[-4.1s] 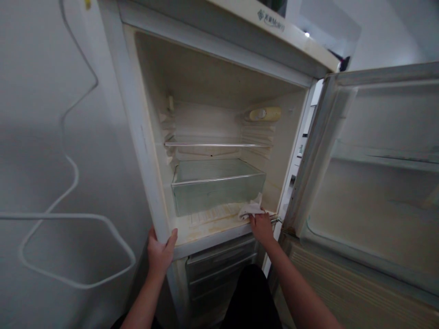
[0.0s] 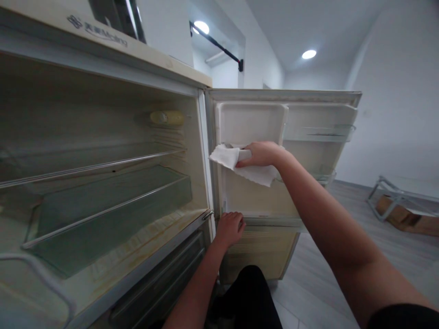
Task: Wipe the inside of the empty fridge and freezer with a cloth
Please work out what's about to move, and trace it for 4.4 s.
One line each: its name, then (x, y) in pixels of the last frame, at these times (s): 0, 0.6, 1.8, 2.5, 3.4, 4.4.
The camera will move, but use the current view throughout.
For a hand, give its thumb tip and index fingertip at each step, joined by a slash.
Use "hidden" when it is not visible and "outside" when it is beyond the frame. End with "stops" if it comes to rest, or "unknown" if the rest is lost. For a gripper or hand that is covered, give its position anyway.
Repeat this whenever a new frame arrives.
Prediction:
white cleaning cloth: (240, 162) (228, 160) (237, 160) (225, 159) (229, 156) (252, 159)
left hand: (243, 224)/(242, 224) (247, 225)/(242, 224) (253, 225)/(244, 223) stops
right hand: (236, 166)/(245, 158) (221, 166)/(228, 156) (234, 165)/(240, 152) (219, 165)/(227, 156) (235, 154)/(234, 150) (265, 152)/(256, 139)

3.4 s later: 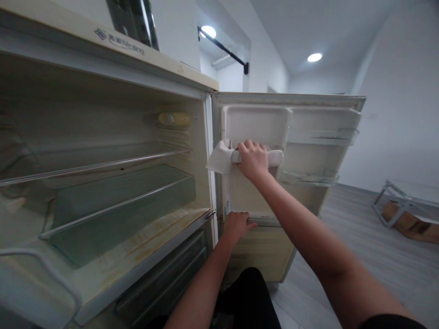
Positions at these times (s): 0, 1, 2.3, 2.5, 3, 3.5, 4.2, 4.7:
white cleaning cloth: (233, 157) (256, 160) (236, 140) (233, 137) (233, 138) (291, 116) (300, 126) (304, 124)
right hand: (239, 156)/(238, 151) (269, 154)/(260, 141) (243, 149)/(243, 149) (238, 146)/(236, 143) (239, 145)/(236, 138) (304, 108)/(299, 103) (296, 123)/(295, 119) (295, 126)/(307, 115)

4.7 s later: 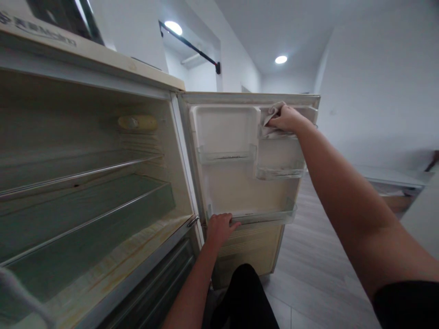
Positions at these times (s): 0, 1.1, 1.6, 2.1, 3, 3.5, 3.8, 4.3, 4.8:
white cleaning cloth: (273, 122) (269, 125) (269, 124) (269, 128) (271, 126) (268, 125) (285, 93) (258, 130) (274, 119)
left hand: (240, 221)/(231, 224) (239, 220)/(231, 223) (240, 221)/(231, 223) (239, 224)/(230, 226) (238, 224)/(229, 226) (237, 224)/(228, 227) (236, 225)/(227, 229) (232, 233)/(222, 233) (230, 234)/(220, 234)
right hand: (265, 124)/(275, 114) (262, 125)/(266, 126) (263, 126)/(270, 119) (261, 125)/(269, 128) (265, 120)/(281, 109) (260, 117)/(264, 126) (299, 89)/(287, 85) (254, 137)/(261, 130) (285, 114)/(281, 114)

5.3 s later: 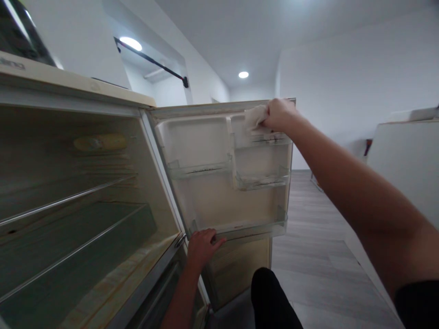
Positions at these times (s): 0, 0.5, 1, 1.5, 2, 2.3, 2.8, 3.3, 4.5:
white cleaning cloth: (257, 122) (247, 135) (259, 132) (236, 143) (276, 136) (249, 139) (236, 140) (282, 137) (254, 169)
right hand: (262, 124)/(264, 120) (247, 139)/(250, 139) (265, 125)/(266, 128) (238, 152)/(235, 144) (285, 144)/(277, 130) (257, 143)/(250, 131) (242, 149)/(235, 134) (290, 145)/(282, 131) (264, 168)/(257, 158)

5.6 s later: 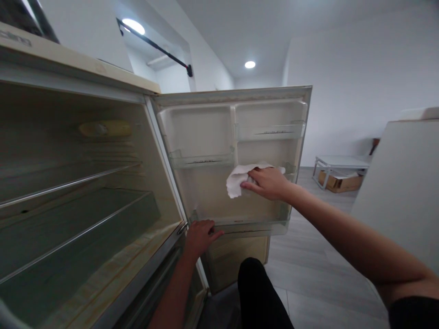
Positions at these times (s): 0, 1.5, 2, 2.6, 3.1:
white cleaning cloth: (244, 178) (265, 173) (247, 180) (284, 181) hidden
right hand: (241, 185)/(246, 176) (263, 174)/(267, 175) (246, 193)/(233, 186) (282, 184)/(276, 178) unknown

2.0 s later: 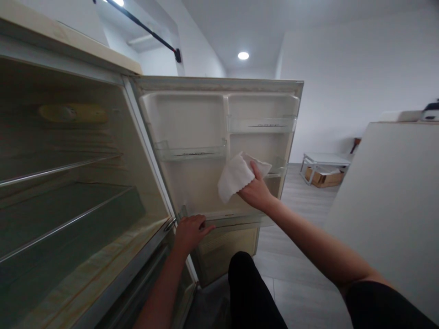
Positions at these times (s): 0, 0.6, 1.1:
white cleaning cloth: (239, 175) (275, 177) hidden
right hand: (237, 188)/(224, 181) (272, 179)/(267, 174) unknown

